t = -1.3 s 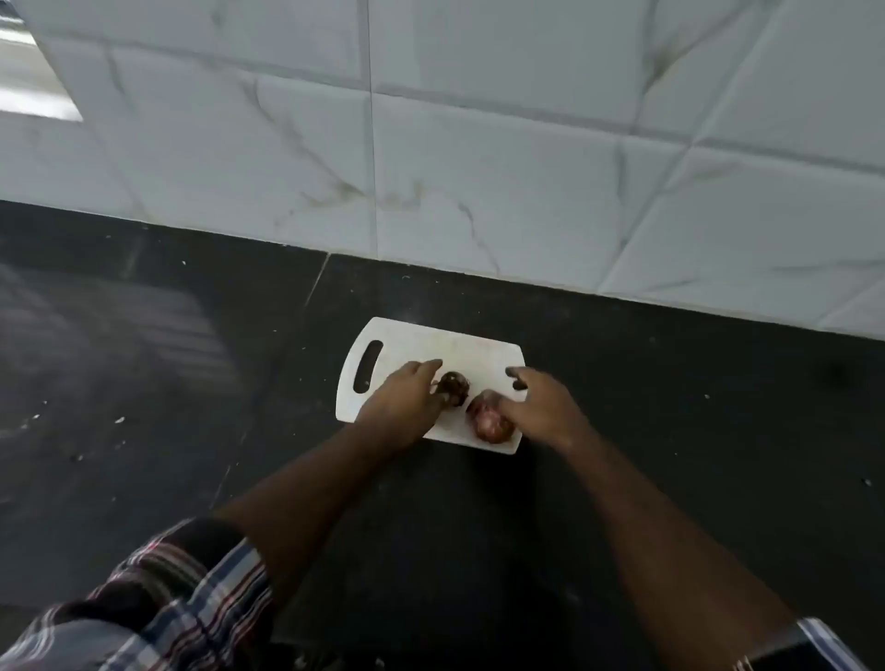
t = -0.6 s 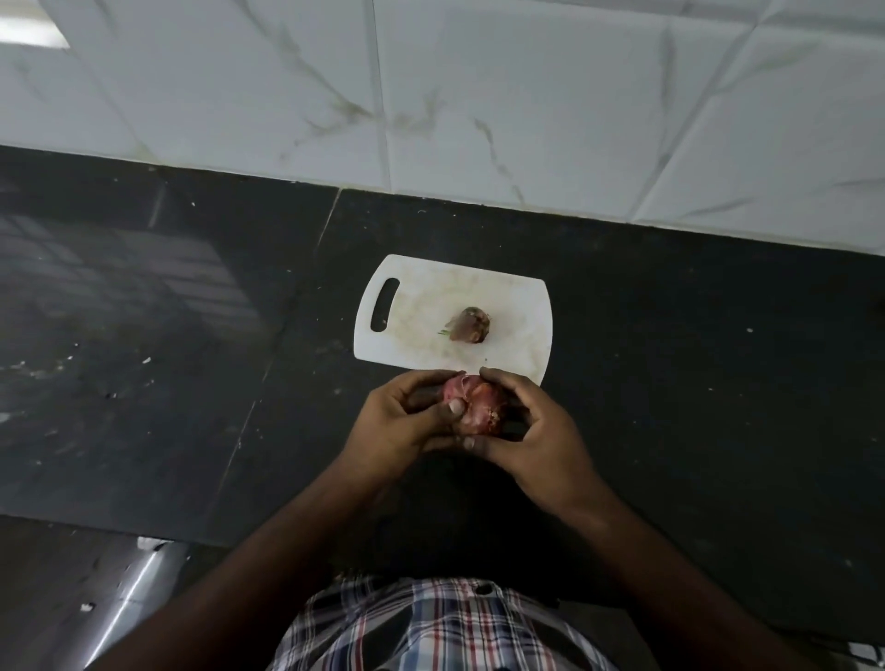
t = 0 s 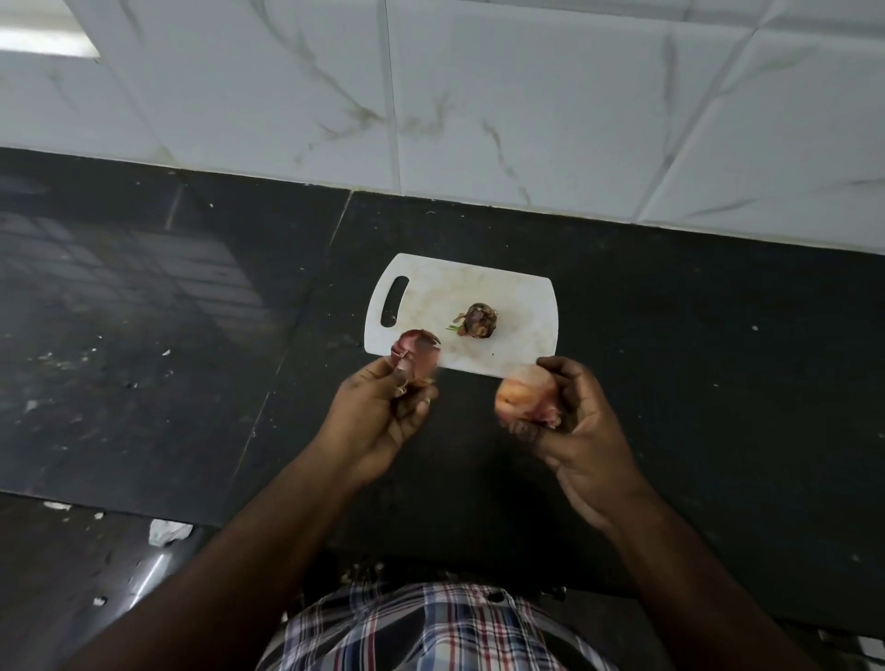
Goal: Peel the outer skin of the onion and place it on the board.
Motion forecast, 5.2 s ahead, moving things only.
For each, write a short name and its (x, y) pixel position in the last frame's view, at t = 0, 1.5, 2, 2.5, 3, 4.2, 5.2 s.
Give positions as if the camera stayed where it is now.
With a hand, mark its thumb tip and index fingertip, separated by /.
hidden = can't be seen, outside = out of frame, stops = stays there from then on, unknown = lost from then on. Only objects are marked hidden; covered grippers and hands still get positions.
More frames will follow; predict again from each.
large red onion: (528, 398) (459, 389) (453, 404) (456, 410) (467, 413) (431, 381) (448, 402)
left hand: (412, 369)/(423, 362) (452, 403)/(463, 365) (446, 397)/(463, 374) (457, 415)/(466, 376) (466, 420)/(479, 374) (417, 366)/(457, 375) (454, 430)/(464, 374)
right hand: (511, 436)/(532, 366) (534, 427)/(517, 412) (462, 382)/(459, 357) (483, 365)/(473, 372) (534, 369)/(524, 371) (512, 423)/(499, 404) (457, 391)/(458, 375)

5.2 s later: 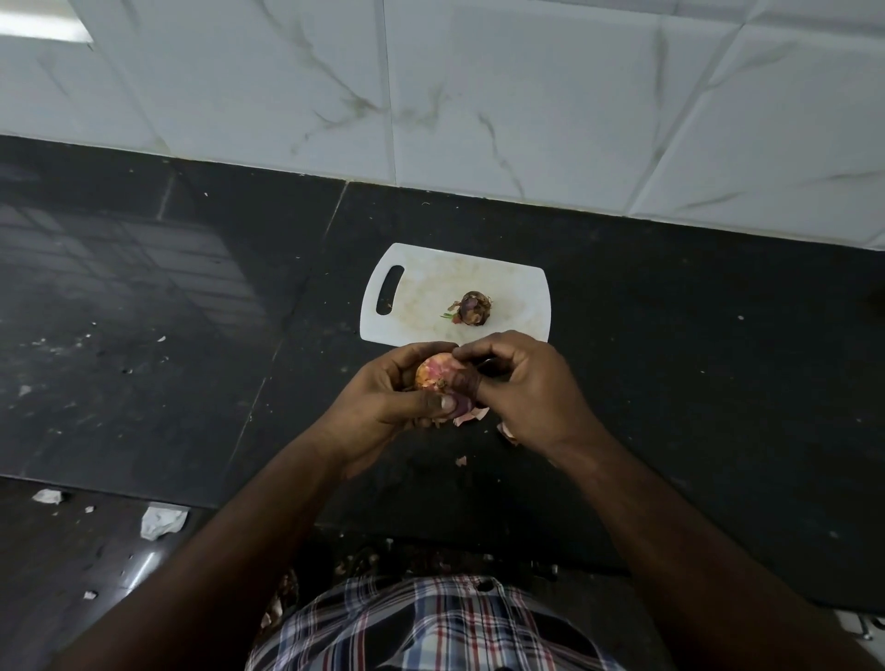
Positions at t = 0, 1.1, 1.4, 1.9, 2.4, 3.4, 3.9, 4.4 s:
large red onion: (444, 382) (461, 395) (444, 392) (457, 381) (470, 392) (455, 377) (456, 386) (449, 385)
left hand: (450, 408)/(459, 355) (461, 426)/(472, 361) (444, 430)/(457, 358) (458, 414)/(463, 353) (460, 413)/(468, 354) (469, 404)/(464, 343) (451, 412)/(467, 353) (436, 400)/(451, 356)
right hand: (453, 371)/(453, 356) (485, 351)/(480, 355) (522, 411)/(506, 389) (465, 379)/(460, 336) (508, 350)/(493, 348) (483, 372)/(475, 355) (524, 338)/(510, 314) (501, 361)/(491, 340)

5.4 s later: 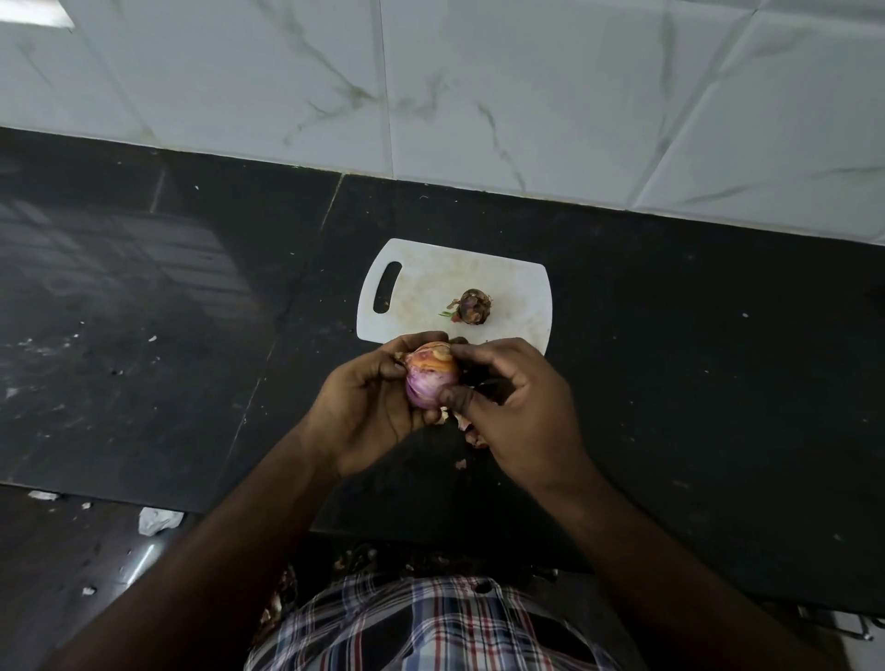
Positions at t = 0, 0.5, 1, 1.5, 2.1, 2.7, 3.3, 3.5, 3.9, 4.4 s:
large red onion: (431, 375) (441, 371) (456, 367) (453, 373) (448, 365) (441, 373) (447, 388) (443, 385) (447, 377) (445, 371)
left hand: (409, 372)/(452, 341) (421, 358)/(449, 335) (439, 361)/(453, 333) (442, 374)/(454, 344) (426, 368)/(440, 333) (450, 387)/(451, 339) (453, 415)/(459, 354) (452, 414)/(454, 352) (454, 409)/(453, 346) (458, 404)/(448, 339)
right hand: (440, 392)/(453, 346) (440, 395)/(458, 371) (456, 373)/(467, 346) (454, 379)/(462, 347) (498, 366)/(495, 359) (474, 370)/(469, 348) (469, 356)/(461, 351) (463, 363)/(455, 351) (482, 347)/(477, 344) (457, 361)/(463, 337)

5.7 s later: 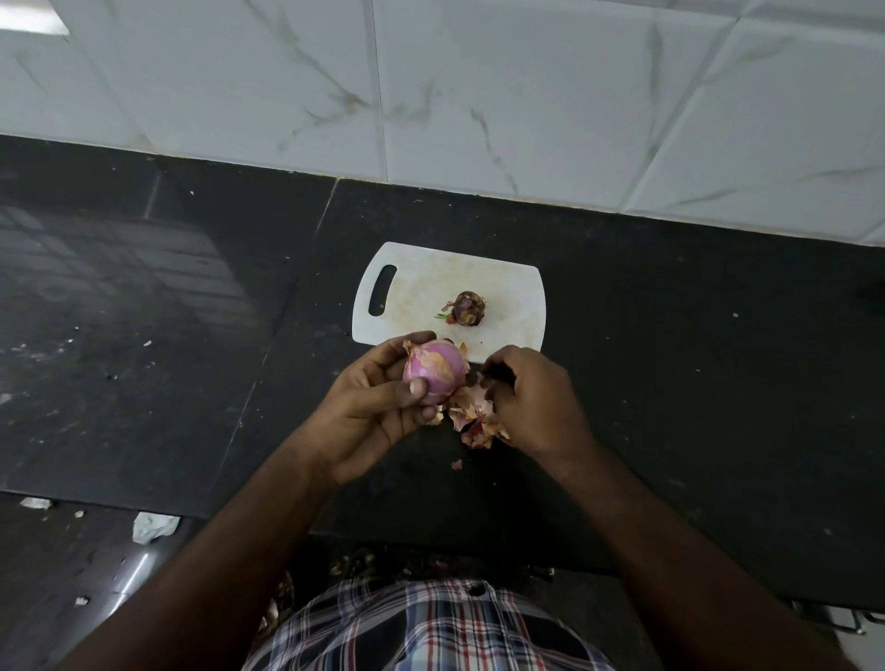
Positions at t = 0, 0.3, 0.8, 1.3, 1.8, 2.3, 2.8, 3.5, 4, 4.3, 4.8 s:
left hand: (433, 391)/(441, 343) (425, 396)/(437, 341) (442, 398)/(437, 346) (454, 400)/(447, 343) (452, 414)/(451, 354) (454, 416)/(450, 353) (455, 411)/(447, 346) (463, 402)/(439, 337) (468, 409)/(443, 342) (453, 396)/(436, 329) (454, 420)/(454, 349)
right hand: (489, 381)/(478, 369) (479, 364)/(474, 340) (465, 358)/(455, 343) (471, 348)/(458, 337) (456, 379)/(452, 358) (461, 369)/(451, 360) (461, 363)/(455, 357) (471, 361)/(461, 343) (475, 359)/(468, 355) (492, 398)/(475, 376) (458, 375)/(447, 360)

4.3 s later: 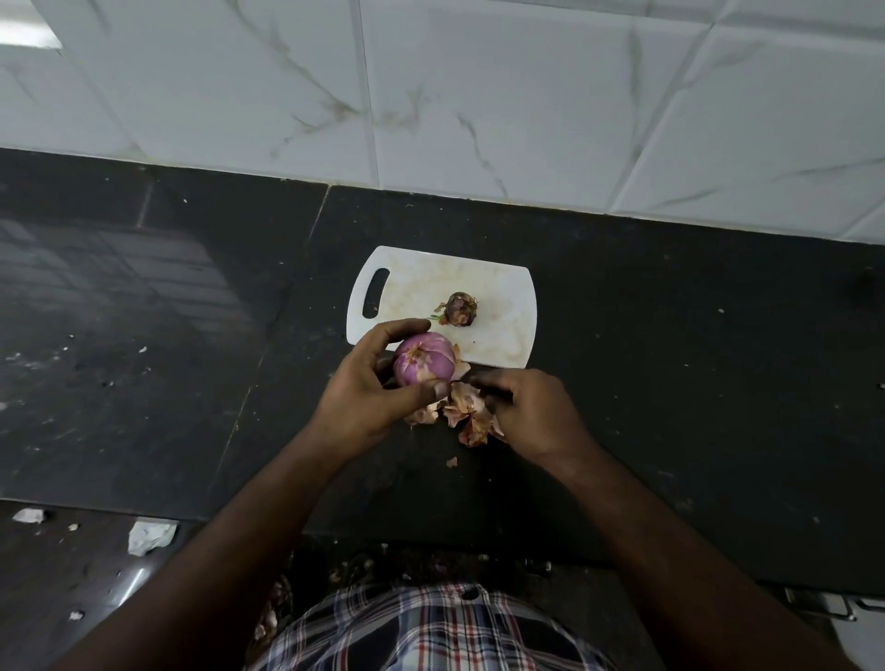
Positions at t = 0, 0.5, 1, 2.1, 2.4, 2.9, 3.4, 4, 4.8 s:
large red onion: (425, 361) (433, 381) (440, 372) (434, 364) (442, 334) (439, 350) (397, 347) (421, 367) (425, 371)
left hand: (446, 392)/(428, 327) (448, 416)/(446, 347) (462, 403)/(448, 340) (445, 390)/(435, 335) (445, 347)/(438, 314) (434, 346)/(440, 326) (390, 327)/(408, 326) (411, 321)/(444, 357) (415, 323)/(447, 367)
right hand: (484, 395)/(468, 374) (450, 371)/(439, 357) (466, 355)/(476, 351) (466, 359)/(460, 326) (478, 374)/(469, 359) (466, 364)/(465, 349) (477, 372)/(467, 361) (419, 378)/(436, 346) (424, 379)/(443, 347)

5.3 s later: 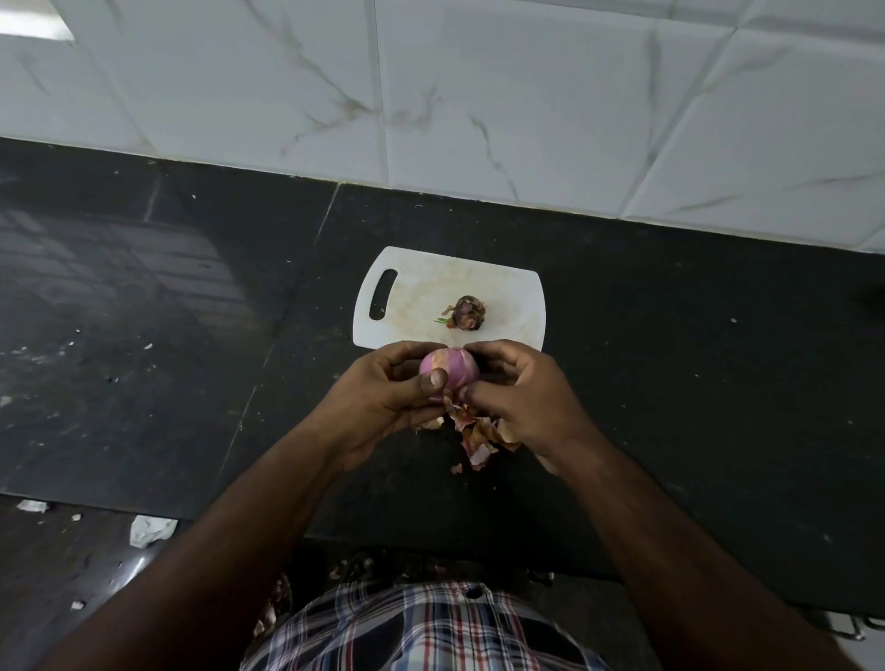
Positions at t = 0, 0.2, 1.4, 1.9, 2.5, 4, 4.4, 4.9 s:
large red onion: (448, 374) (449, 373) (444, 373) (446, 376) (434, 376) (440, 378) (443, 384) (454, 392)
left hand: (444, 378)/(448, 356) (450, 388)/(448, 352) (445, 383)/(443, 351) (461, 401)/(437, 354) (428, 380)/(432, 361) (438, 381)/(443, 359) (442, 389)/(449, 362) (445, 391)/(466, 365)
right hand: (461, 390)/(460, 348) (462, 386)/(461, 345) (468, 381)/(465, 384) (475, 382)/(472, 396) (502, 371)/(502, 373) (458, 385)/(461, 349) (467, 381)/(458, 354) (483, 359)/(474, 349)

